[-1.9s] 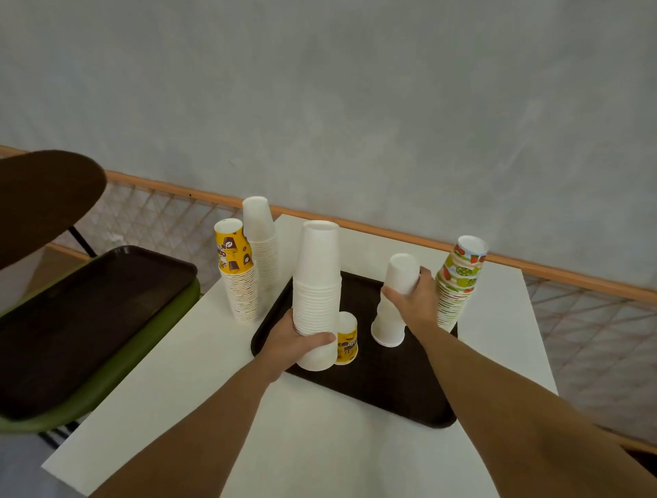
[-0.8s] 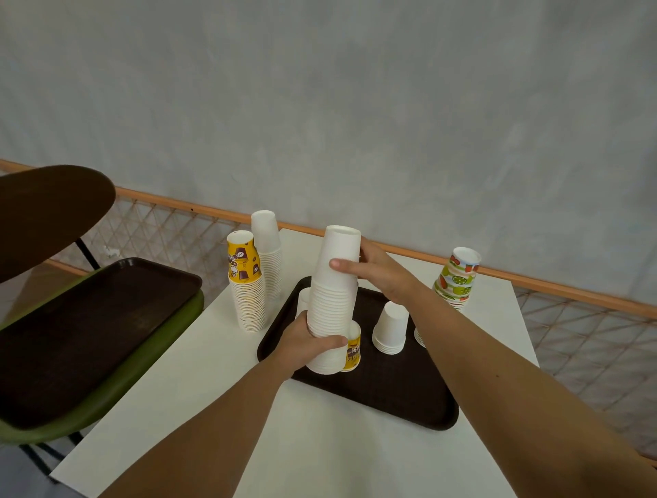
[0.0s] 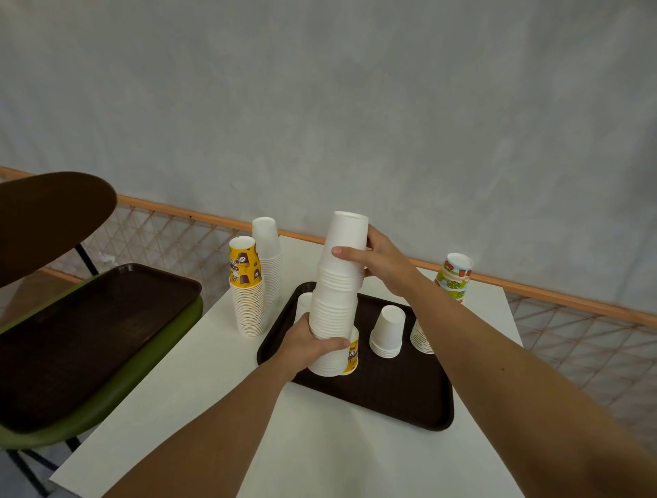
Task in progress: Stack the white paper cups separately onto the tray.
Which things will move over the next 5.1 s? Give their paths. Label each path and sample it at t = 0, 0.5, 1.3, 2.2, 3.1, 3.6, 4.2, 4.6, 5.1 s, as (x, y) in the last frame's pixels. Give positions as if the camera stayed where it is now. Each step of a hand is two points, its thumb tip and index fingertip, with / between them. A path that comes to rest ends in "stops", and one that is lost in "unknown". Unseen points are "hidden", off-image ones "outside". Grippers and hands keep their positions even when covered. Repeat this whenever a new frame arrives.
stack of white paper cups: (333, 331) (338, 315) (333, 303) (330, 300) (346, 301) (345, 325) (339, 314) (338, 310) (338, 308)
small bunch of white paper cups: (345, 249) (358, 221) (401, 262) (392, 321) (392, 321) (392, 321) (392, 321) hidden hidden
small bunch of white paper cups: hidden hidden hidden hidden hidden (369, 232) (413, 232) (405, 286) (397, 314)
left hand: (349, 342)/(326, 312) (355, 341)/(330, 312) (351, 333)/(326, 305) (348, 329)/(325, 301) (362, 334)/(342, 309) (362, 339)/(341, 312) (360, 336)/(334, 311) (355, 332)/(331, 306) (356, 331)/(332, 305)
right hand: (333, 247)/(342, 226) (347, 220)/(357, 200) (387, 258)/(412, 245) (381, 278)/(401, 264) (343, 266)/(349, 244) (354, 236)/(365, 216) (396, 230)/(417, 218) (387, 287)/(411, 272) (386, 281)/(410, 262)

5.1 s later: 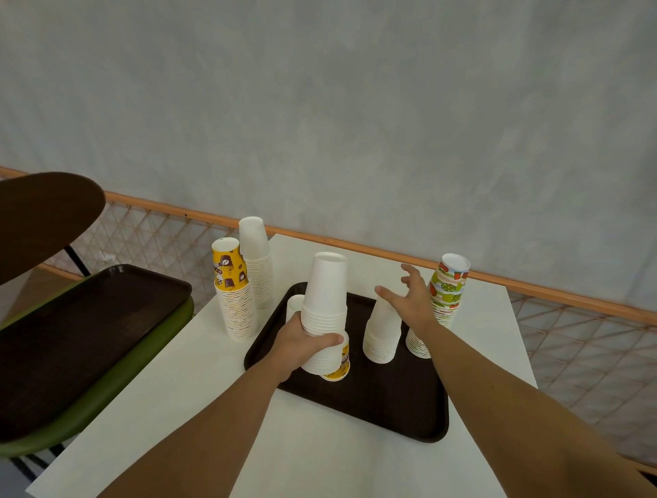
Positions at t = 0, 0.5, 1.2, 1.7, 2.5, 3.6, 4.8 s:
stack of white paper cups: (324, 313) (335, 315) (333, 335) (328, 324) (323, 318) (332, 310) (340, 308)
small bunch of white paper cups: hidden hidden (350, 258) (387, 234) (387, 304) (385, 317) (385, 317)
left hand: (342, 339)/(319, 309) (352, 339)/(331, 310) (351, 345)/(331, 318) (347, 345)/(325, 317) (341, 339)/(317, 311) (348, 337)/(327, 308) (356, 331)/(329, 294)
right hand: (376, 284)/(403, 263) (330, 296)/(336, 270) (341, 265)/(347, 243) (372, 241)/(392, 223) (376, 294)/(402, 273) (323, 297)/(333, 271) (351, 234)/(362, 212)

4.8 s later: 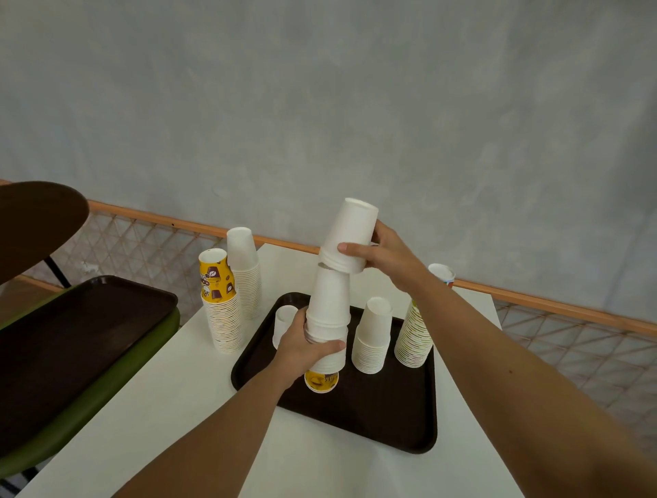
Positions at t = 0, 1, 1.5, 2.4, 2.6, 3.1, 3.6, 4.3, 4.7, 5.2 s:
stack of white paper cups: (328, 319) (326, 312) (328, 313) (325, 310) (324, 337) (328, 320) (328, 316) (328, 312) (328, 309) (329, 305)
small bunch of white paper cups: (349, 235) (376, 314) (372, 323) (372, 323) (372, 323) (372, 323) hidden hidden hidden hidden
small bunch of white paper cups: hidden hidden hidden hidden (320, 281) (360, 233) (386, 278) (371, 318) stops
right hand: (338, 246)/(349, 223) (368, 310)/(393, 284) (349, 258)/(358, 242) (313, 305)/(325, 275) (315, 291)/(328, 263) (349, 245)/(369, 224) (370, 288)/(398, 265) (363, 267)/(384, 242) (323, 299)/(339, 268) (321, 301)/(331, 280)

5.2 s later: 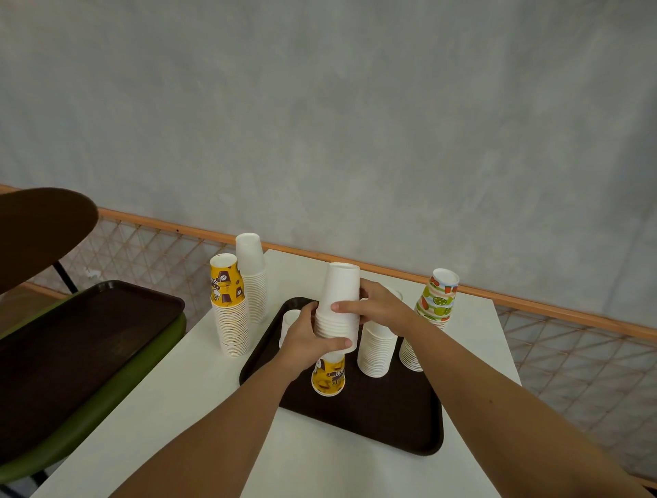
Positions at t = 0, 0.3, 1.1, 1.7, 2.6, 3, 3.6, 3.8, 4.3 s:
stack of white paper cups: (338, 308) (337, 333) (344, 310) (343, 304) (341, 298) (343, 296) (401, 260) (397, 268) (389, 293)
small bunch of white paper cups: hidden (343, 287) (382, 231) (393, 286) (383, 315) (383, 315) hidden hidden hidden
left hand: (351, 340)/(324, 301) (352, 338)/(325, 301) (358, 336)/(334, 306) (356, 330)/(332, 301) (355, 324)/(332, 296) (356, 326)/(332, 292) (362, 287)/(361, 270) stops
right hand: (331, 304)/(340, 284) (334, 292)/(343, 273) (371, 237)/(385, 224) (378, 291)/(402, 275) (332, 302)/(344, 275) (329, 305)/(343, 281) (386, 267)/(410, 246) (383, 274)/(407, 255) (383, 253)/(403, 234)

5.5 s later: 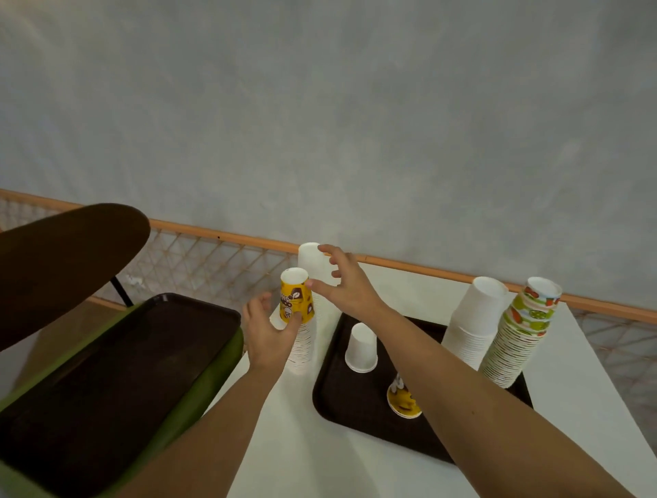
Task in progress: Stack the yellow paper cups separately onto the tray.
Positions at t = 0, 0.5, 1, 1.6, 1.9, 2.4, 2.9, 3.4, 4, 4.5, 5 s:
stack of yellow paper cups: (298, 320) (297, 316) (300, 319) (300, 318) (307, 311) (336, 318) (369, 330) (375, 345) (359, 336) (358, 330) (363, 331)
small bunch of yellow paper cups: hidden hidden hidden hidden hidden hidden hidden (431, 252) (437, 330) (419, 391) (417, 394)
left hand: (301, 313)/(271, 296) (306, 347)/(270, 312) (318, 360)/(297, 331) (311, 363)/(293, 335) (316, 360)/(298, 329) (349, 370)/(327, 334) (387, 389)/(357, 347) (397, 394)/(366, 353) (385, 388)/(352, 350) (383, 384)/(351, 347) (388, 382)/(356, 344)
right hand: (306, 279)/(318, 244) (284, 293)/(294, 257) (285, 303)/(296, 267) (286, 294)/(299, 261) (294, 284)/(312, 248) (321, 297)/(339, 270) (363, 302)/(376, 274) (404, 255)/(419, 235) (414, 336)/(433, 310) (401, 371)/(423, 337) (386, 306)/(396, 278)

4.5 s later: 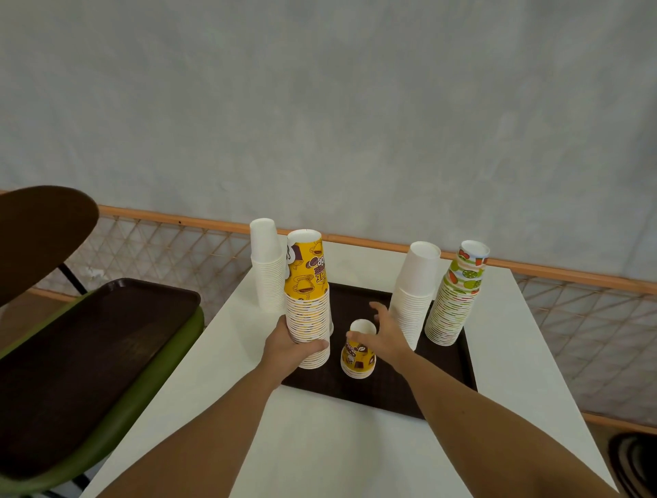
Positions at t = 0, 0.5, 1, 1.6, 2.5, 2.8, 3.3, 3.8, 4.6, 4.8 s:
stack of yellow paper cups: (308, 299) (312, 299) (314, 306) (315, 329) (304, 314) (305, 309) (312, 304) (317, 306) (314, 317) (312, 315)
small bunch of yellow paper cups: hidden hidden hidden (320, 248) (364, 297) (363, 316) (358, 344) stops
small bunch of yellow paper cups: hidden hidden hidden hidden hidden hidden hidden hidden (353, 224) (369, 259)
right hand: (347, 332)/(369, 302) (323, 270)/(336, 245) (302, 283)/(315, 257) (308, 257)/(321, 233) (349, 306)/(369, 283) (346, 327)/(366, 299) (334, 270)/(349, 249) (304, 286)/(320, 258) (337, 233)/(360, 213) (351, 266)/(374, 248)

